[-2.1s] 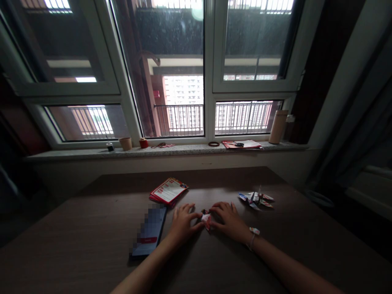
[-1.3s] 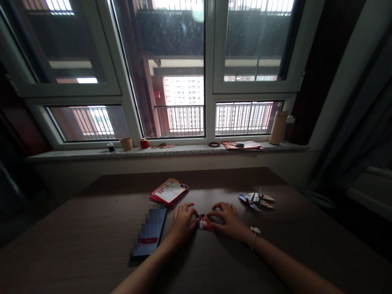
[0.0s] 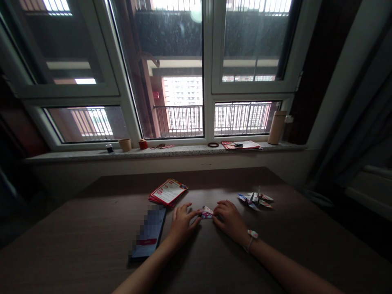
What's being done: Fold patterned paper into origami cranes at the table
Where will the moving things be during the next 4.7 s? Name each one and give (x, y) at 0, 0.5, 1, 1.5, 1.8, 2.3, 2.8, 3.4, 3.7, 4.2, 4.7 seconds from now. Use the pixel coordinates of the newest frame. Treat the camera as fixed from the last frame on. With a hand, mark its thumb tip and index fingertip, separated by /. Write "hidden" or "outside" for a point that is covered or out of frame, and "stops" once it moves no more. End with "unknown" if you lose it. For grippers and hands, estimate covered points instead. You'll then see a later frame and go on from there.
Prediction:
folded patterned origami paper: (207, 213) (206, 219) stops
left hand: (198, 219)/(201, 213) (200, 220)/(201, 216) (201, 220)/(204, 216) (202, 222)/(205, 215) (202, 219)/(203, 215) (201, 222)/(203, 216) (201, 222)/(203, 217) (201, 226)/(203, 217) (201, 225)/(203, 216) stops
right hand: (214, 217)/(213, 218) (212, 218)/(207, 215) (210, 224)/(208, 221) (209, 226)/(205, 216) (209, 226)/(206, 216) (209, 225)/(206, 217) (209, 220)/(209, 217) (215, 223)/(210, 225) (215, 227)/(210, 226) (214, 225)/(210, 226) (214, 217)/(212, 219)

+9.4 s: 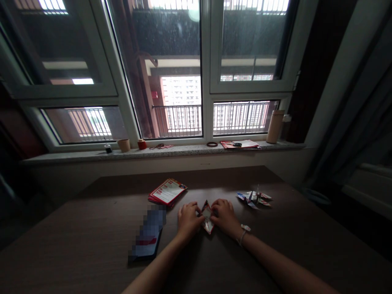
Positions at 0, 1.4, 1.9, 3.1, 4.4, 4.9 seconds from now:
left hand: (201, 217)/(202, 215) (201, 218)/(203, 216) (201, 218)/(203, 214) (201, 220)/(203, 211) (207, 230)/(203, 210) (208, 227)/(202, 208)

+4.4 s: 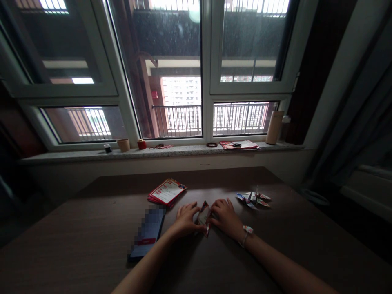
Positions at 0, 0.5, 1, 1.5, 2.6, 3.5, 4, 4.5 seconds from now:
folded patterned origami paper: (205, 216) (205, 215) (204, 215) (204, 215) (204, 219) (203, 225) stops
left hand: (206, 230)/(202, 211) (208, 228)/(202, 208) (207, 233)/(202, 209) (207, 234)/(203, 208) (206, 234)/(203, 210) (202, 209)/(203, 209) (201, 204)/(203, 206) (206, 210)/(204, 210)

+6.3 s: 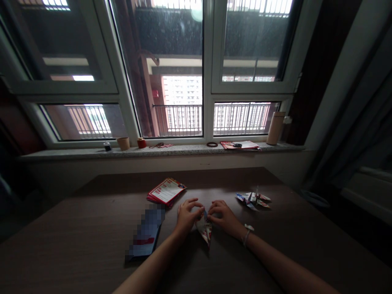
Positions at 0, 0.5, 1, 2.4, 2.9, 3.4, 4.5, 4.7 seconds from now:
folded patterned origami paper: (205, 228) (205, 227) (202, 224) (201, 222) (201, 225) (199, 221) (209, 212) (209, 212)
right hand: (207, 217)/(207, 218) (207, 212)/(207, 213) (207, 213)/(207, 215) (207, 218)/(206, 218) (206, 211)/(205, 212) (207, 217)/(206, 216) (217, 210)/(214, 210) (217, 210)/(214, 210)

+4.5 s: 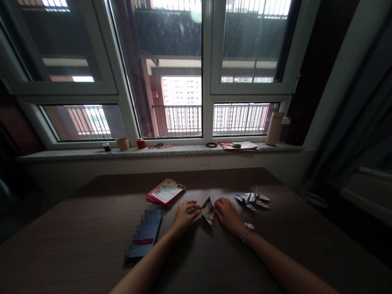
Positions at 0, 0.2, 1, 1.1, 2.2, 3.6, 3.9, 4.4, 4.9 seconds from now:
left hand: (200, 212)/(201, 209) (200, 211)/(201, 209) (201, 214)/(202, 210) (201, 215)/(202, 211) (201, 217)/(202, 208) (200, 217)/(199, 213) (200, 218)/(200, 217) (201, 222)/(200, 222) (205, 232)/(201, 221)
right hand: (216, 210)/(213, 210) (216, 210)/(213, 210) (214, 212)/(212, 213) (213, 213)/(211, 213) (211, 215)/(210, 213) (207, 231)/(208, 218) (207, 233)/(207, 218) (208, 223)/(208, 217) (207, 222)/(208, 217)

